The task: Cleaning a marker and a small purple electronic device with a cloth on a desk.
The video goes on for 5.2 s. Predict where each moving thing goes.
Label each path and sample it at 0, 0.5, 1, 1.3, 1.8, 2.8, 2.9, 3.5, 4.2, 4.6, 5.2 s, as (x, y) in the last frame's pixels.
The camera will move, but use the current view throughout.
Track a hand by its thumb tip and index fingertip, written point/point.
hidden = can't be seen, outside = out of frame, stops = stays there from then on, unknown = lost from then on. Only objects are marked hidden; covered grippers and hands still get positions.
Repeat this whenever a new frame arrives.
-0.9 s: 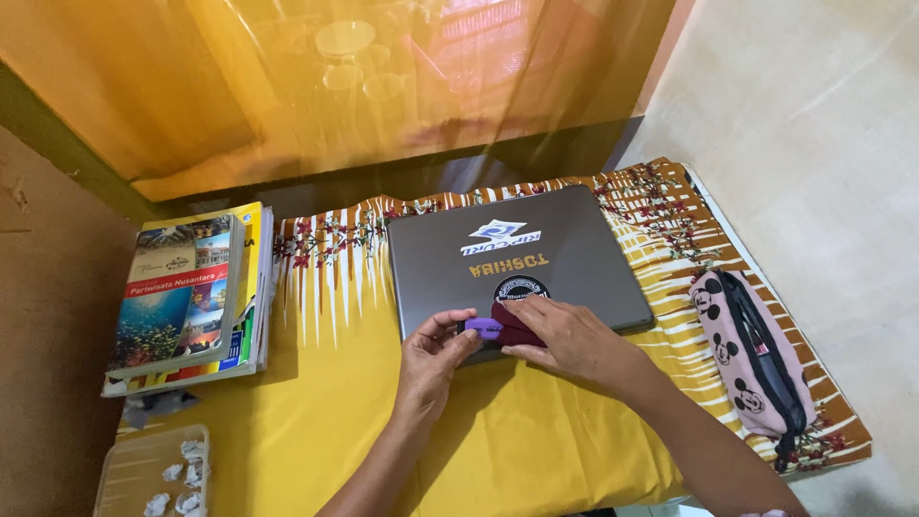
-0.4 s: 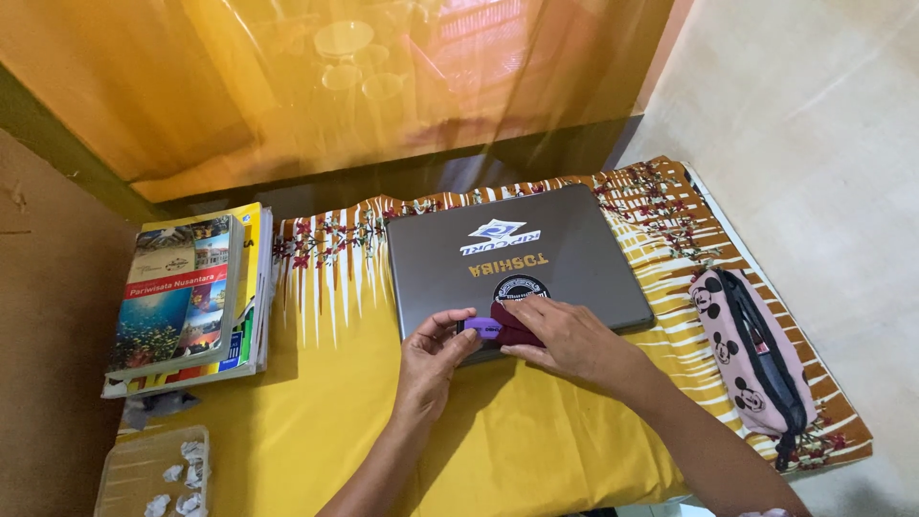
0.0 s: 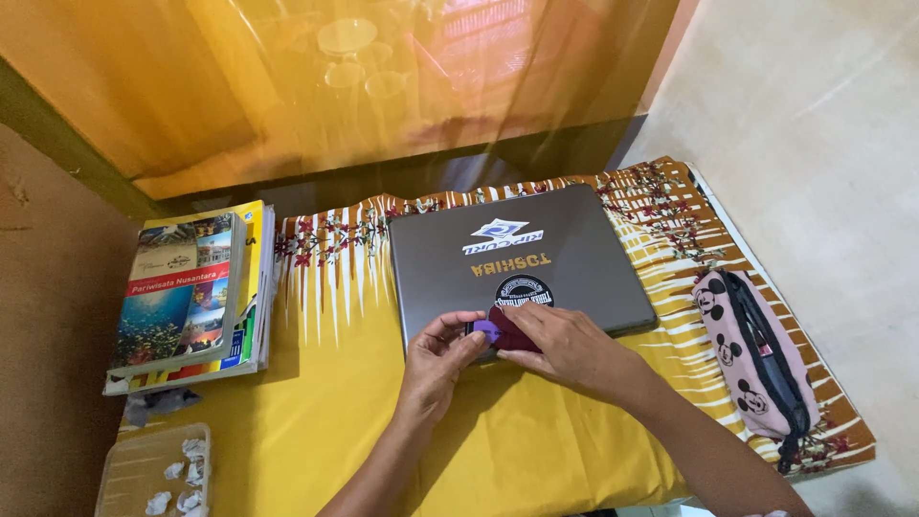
maroon cloth: (514, 330) (515, 325) (515, 323) (514, 323) (524, 321) (520, 334) (519, 333) (510, 347) (532, 323) (520, 331) (531, 316)
left hand: (476, 335)/(476, 317) (475, 335)/(473, 316) (477, 334)/(478, 313) (479, 334)/(481, 313) (459, 324)/(459, 301) (478, 334)/(481, 315) (477, 334)/(482, 314) (475, 333)/(477, 305) (497, 344)/(505, 313) (485, 335)/(494, 301) (475, 333)/(496, 316)
right hand: (504, 360)/(506, 311) (506, 346)/(511, 315) (506, 340)/(513, 315) (508, 342)/(505, 320) (515, 325)/(520, 301) (505, 334)/(509, 308) (504, 334)/(508, 307) (497, 343)/(506, 326) (516, 312)/(526, 298) (506, 324)/(521, 309) (520, 308)/(536, 301)

